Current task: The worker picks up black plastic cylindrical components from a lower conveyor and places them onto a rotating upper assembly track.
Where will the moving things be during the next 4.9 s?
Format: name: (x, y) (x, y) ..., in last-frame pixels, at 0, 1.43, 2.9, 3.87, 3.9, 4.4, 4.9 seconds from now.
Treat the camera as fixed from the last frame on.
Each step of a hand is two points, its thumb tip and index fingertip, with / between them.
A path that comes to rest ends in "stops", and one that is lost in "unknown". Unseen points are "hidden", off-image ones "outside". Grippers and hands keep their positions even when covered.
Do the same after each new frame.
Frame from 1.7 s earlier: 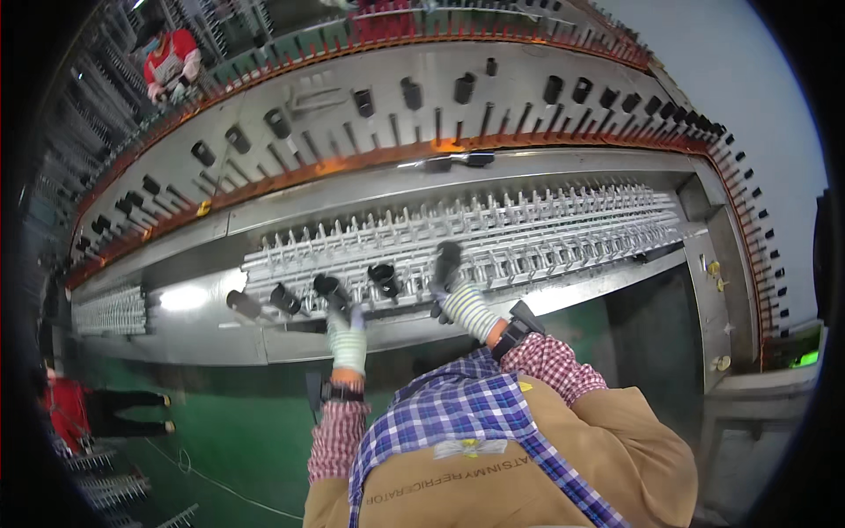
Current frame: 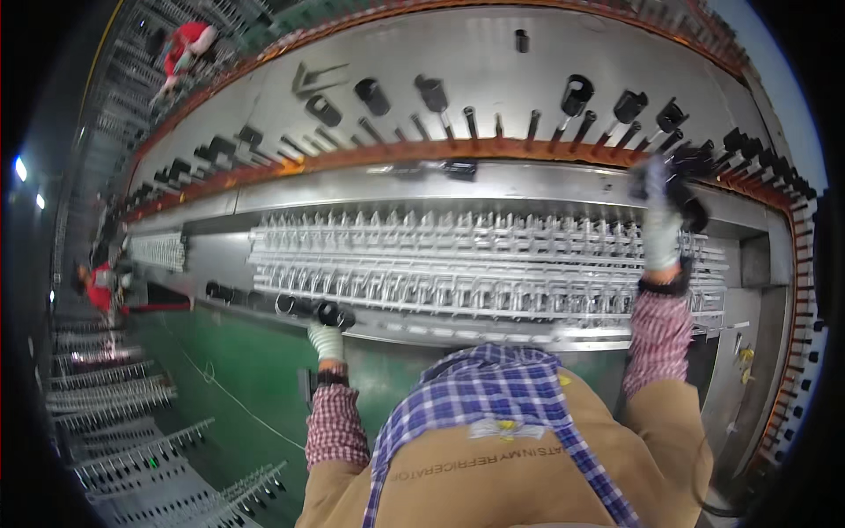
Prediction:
long metal rack with pegs: (314, 321) (319, 309) (393, 309) (408, 301) (409, 298) (390, 306) (443, 313)
black plastic cylinder: (333, 314) (326, 297) (340, 290) (340, 282) (339, 282) (330, 296) (370, 285)
black plastic cylinder: (656, 182) (368, 302) (382, 296) (384, 281) (383, 281) (363, 295) (395, 291)
black plastic cylinder: (689, 211) (414, 305) (428, 299) (430, 281) (430, 281) (398, 295) (418, 297)
black plastic cylinder: hidden hidden (535, 298) (486, 280) (483, 280) (439, 292) (445, 303)
black plastic cylinder: hidden hidden (550, 336) (560, 306) (555, 297) (485, 294) (477, 310)
left hand: (335, 312)/(325, 305) (323, 310)/(307, 309) (438, 314)/(434, 301) (432, 297)/(422, 282) (429, 298)/(421, 284) (417, 303)/(403, 295) (481, 324)/(466, 315)
right hand: (654, 169)/(644, 161) (634, 197)/(632, 194) (550, 311)/(530, 314) (539, 318)/(540, 309) (536, 316)/(538, 309) (674, 226)/(669, 223) (761, 192)/(751, 178)

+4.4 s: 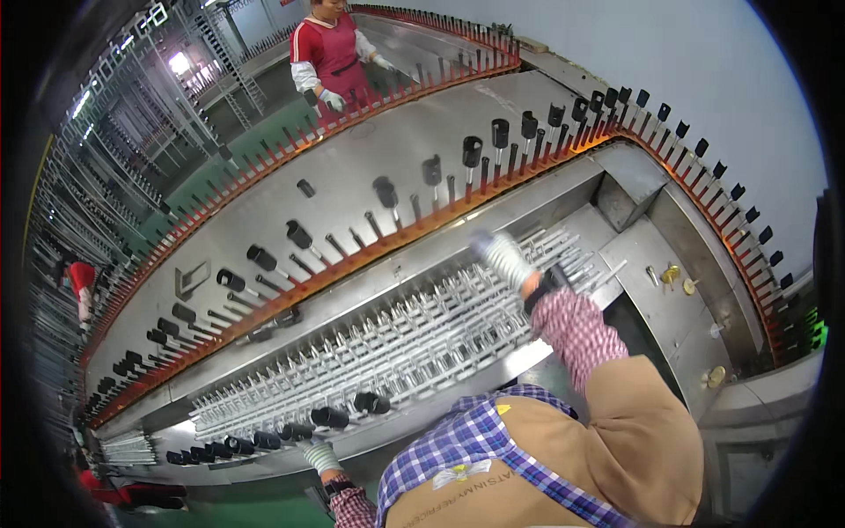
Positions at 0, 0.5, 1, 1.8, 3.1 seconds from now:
long metal rack with pegs: (293, 442) (318, 429) (329, 419) (344, 396) (412, 379)
black plastic cylinder: (240, 446) (241, 420) (240, 413) (238, 403) hidden
black plastic cylinder: (267, 440) (264, 421) (264, 413) (262, 399) hidden
black plastic cylinder: (296, 432) (287, 421) (289, 411) (293, 394) hidden
black plastic cylinder: (329, 417) (316, 420) (320, 405) (326, 383) hidden
black plastic cylinder: (371, 403) (351, 417) (358, 410) (367, 371) hidden
black plastic cylinder: hidden (563, 146) (589, 133) (477, 368) (445, 368)
black plastic cylinder: hidden hidden (580, 114) (422, 353) (421, 369)
left hand: (314, 433)/(302, 431) (360, 426)/(344, 425) (388, 406)/(369, 399) (392, 373)/(386, 383) (460, 362)/(444, 359)
right hand: (475, 244)/(473, 244) (546, 137)/(535, 137) (562, 125)/(557, 134) (462, 351)/(450, 354) (568, 144)/(565, 155)

